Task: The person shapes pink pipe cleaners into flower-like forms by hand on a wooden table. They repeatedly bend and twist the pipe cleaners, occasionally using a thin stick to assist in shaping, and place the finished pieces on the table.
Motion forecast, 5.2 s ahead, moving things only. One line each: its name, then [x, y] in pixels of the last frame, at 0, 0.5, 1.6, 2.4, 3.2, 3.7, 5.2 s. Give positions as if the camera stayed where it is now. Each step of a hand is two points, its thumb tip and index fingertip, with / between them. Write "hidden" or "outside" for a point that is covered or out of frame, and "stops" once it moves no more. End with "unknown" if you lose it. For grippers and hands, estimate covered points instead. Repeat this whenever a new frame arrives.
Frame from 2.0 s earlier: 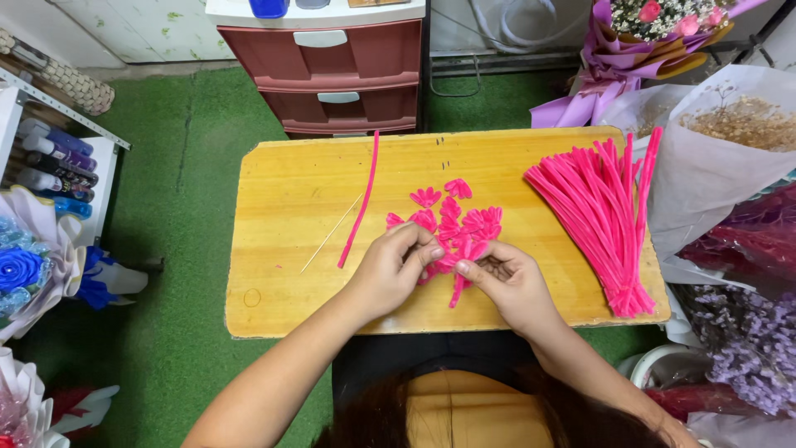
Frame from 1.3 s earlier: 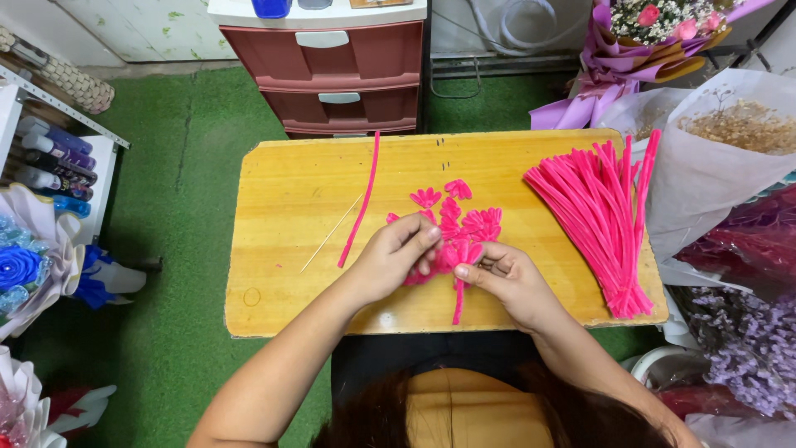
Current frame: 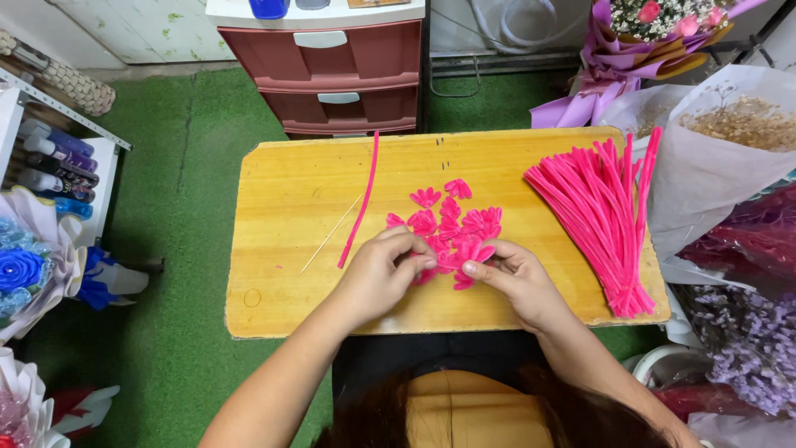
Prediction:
pink pipe cleaner folded into a petal: [466, 254] [460, 253] [465, 252] [463, 254] [459, 263] [461, 256] [456, 273]
left hand: [434, 262]/[433, 257] [432, 240]/[428, 217] [447, 267]/[453, 258] [435, 251]/[436, 229] [445, 279]/[443, 278] [441, 260]/[439, 264] [451, 259]/[455, 257]
right hand: [459, 267]/[462, 257] [453, 272]/[457, 264] [467, 263]/[465, 267] [455, 263]/[452, 257] [453, 279]/[459, 277] [452, 271]/[452, 266] [452, 287]/[450, 281]

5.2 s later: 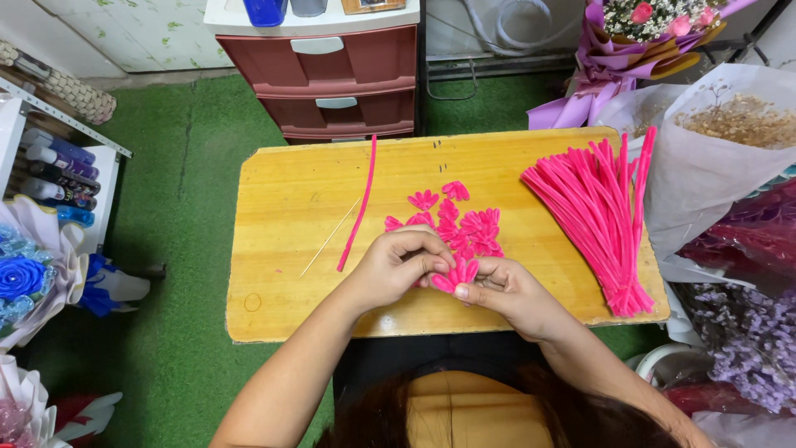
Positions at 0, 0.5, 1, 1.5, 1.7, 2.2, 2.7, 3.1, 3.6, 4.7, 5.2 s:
pink pipe cleaner folded into a petal: [454, 275] [460, 245] [454, 244] [453, 254] [453, 258] [453, 253] [449, 255] stops
left hand: [449, 261]/[453, 259] [445, 255]/[443, 250] [445, 256]/[442, 254] [447, 264]/[440, 262] [452, 269]/[444, 267] [448, 261]/[442, 260] [433, 250]/[434, 253] [440, 252]/[443, 243] [431, 247]/[438, 245] [433, 249]/[432, 248] [432, 252]/[423, 263]
right hand: [450, 289]/[449, 283] [451, 260]/[453, 254] [461, 254]/[464, 253] [459, 266]/[466, 262] [458, 269]/[465, 269] [453, 266]/[457, 258] [444, 274]/[447, 271] [448, 275]/[454, 277] [444, 265]/[444, 269] [447, 272]/[449, 277] [450, 267]/[457, 269]

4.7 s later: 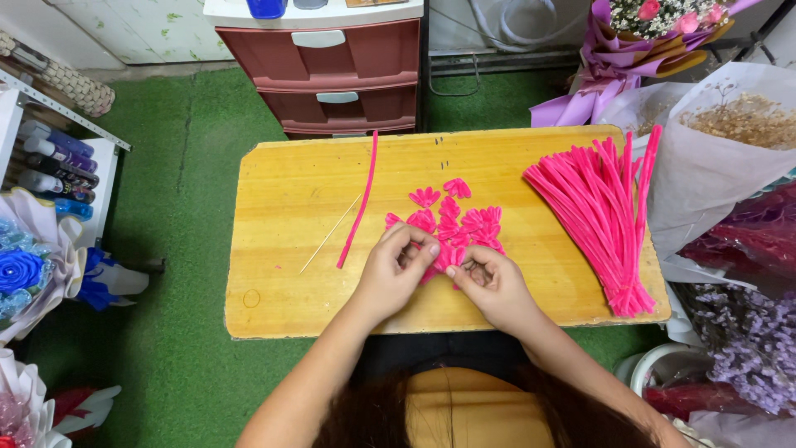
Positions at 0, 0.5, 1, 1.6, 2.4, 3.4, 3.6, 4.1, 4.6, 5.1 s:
pink pipe cleaner folded into a petal: [448, 255] [446, 255] [452, 266] [402, 205] stops
long pink pipe cleaner: [364, 200] [364, 200] [364, 200] [364, 200] [375, 198] [431, 242] [435, 236] [434, 231] [443, 173] [464, 204]
left hand: [435, 247]/[434, 246] [433, 250]/[424, 261] [440, 280]/[440, 269] [402, 242]/[382, 223] [359, 246]/[352, 245] [356, 244]/[354, 241] [343, 237]/[349, 234] [335, 228]/[336, 228] [388, 244]/[385, 236] [453, 256]/[448, 254]
right hand: [448, 270]/[451, 275] [451, 265]/[458, 267] [448, 288]/[451, 288] [457, 293]/[455, 287] [499, 257]/[497, 252] [512, 257]/[503, 246] [522, 249]/[514, 236] [530, 242]/[526, 236] [500, 249]/[501, 240] [465, 265]/[459, 262]

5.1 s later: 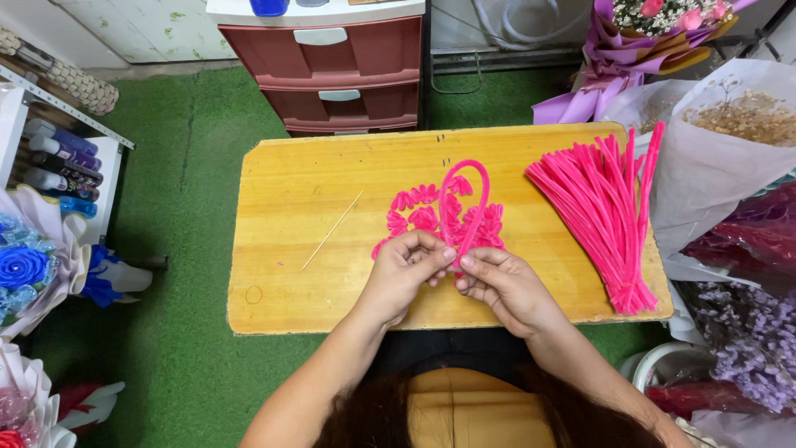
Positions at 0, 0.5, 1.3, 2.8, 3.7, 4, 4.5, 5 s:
long pink pipe cleaner: [465, 199] [465, 205] [433, 245] [426, 275] [454, 272] [470, 262] [475, 247] [464, 243]
left hand: [454, 252]/[449, 250] [457, 257]/[453, 253] [435, 248]/[445, 242] [406, 221]/[410, 227] [458, 275]/[460, 267] [439, 267]/[443, 262] [402, 248]/[403, 243] [398, 251]/[400, 240]
right hand: [466, 261]/[461, 259] [458, 266]/[455, 264] [448, 298]/[443, 296] [444, 324]/[443, 320] [480, 248]/[482, 234] [474, 260]/[476, 243] [491, 249]/[491, 241] [490, 248]/[492, 239]

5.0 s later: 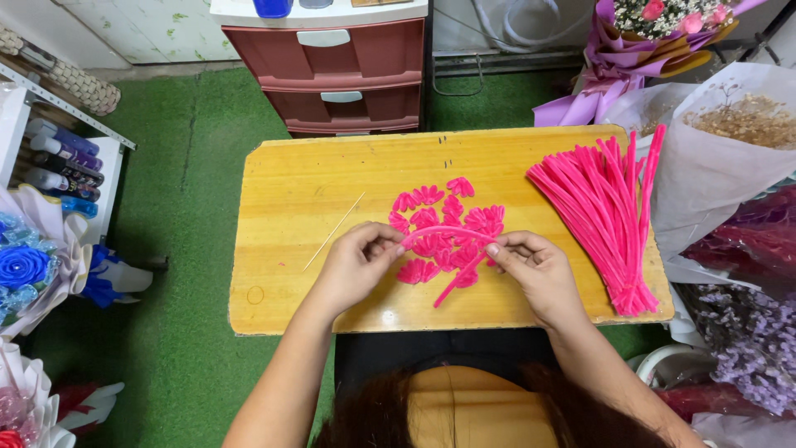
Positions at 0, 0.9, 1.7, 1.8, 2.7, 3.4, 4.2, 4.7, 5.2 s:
long pink pipe cleaner: [466, 244] [461, 245] [455, 278] [455, 278] [460, 275] [466, 263] [458, 249] [456, 249] [451, 263]
left hand: [400, 252]/[402, 240] [459, 255]/[456, 251] [429, 266]/[437, 245] [428, 267]/[436, 251] [427, 261]/[431, 252] [439, 281]/[440, 272] [454, 256]/[452, 252] [457, 254]/[453, 250] [437, 254]/[435, 246]
right hand: [492, 249]/[494, 240] [463, 269]/[467, 258] [468, 293]/[471, 284] [468, 294]/[471, 286] [470, 283]/[470, 276] [475, 259]/[476, 250] [459, 268]/[463, 258] [459, 270]/[461, 260] [466, 268]/[466, 265]

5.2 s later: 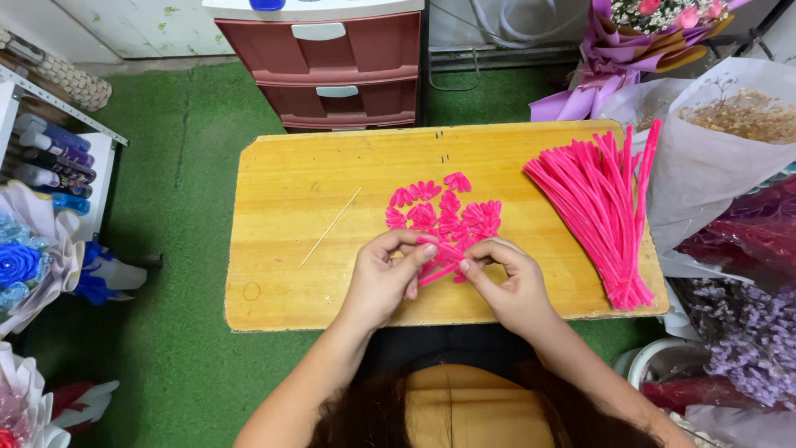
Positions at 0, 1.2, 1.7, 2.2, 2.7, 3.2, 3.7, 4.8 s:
long pink pipe cleaner: [448, 258] [450, 266] [453, 260] [455, 263] [458, 266] [457, 267] [466, 250] [450, 258]
left hand: [433, 249]/[431, 241] [445, 266]/[447, 255] [454, 271]/[452, 232] [451, 264]/[451, 256] [445, 261]/[452, 250] [446, 256]/[449, 254] [432, 233]/[436, 229] [423, 236]/[422, 238]
right hand: [463, 262]/[462, 260] [454, 266]/[454, 263] [462, 263]/[465, 261] [457, 269]/[460, 270] [463, 270]/[465, 269] [461, 274]/[461, 271] [474, 248]/[469, 239] [458, 276]/[455, 264]

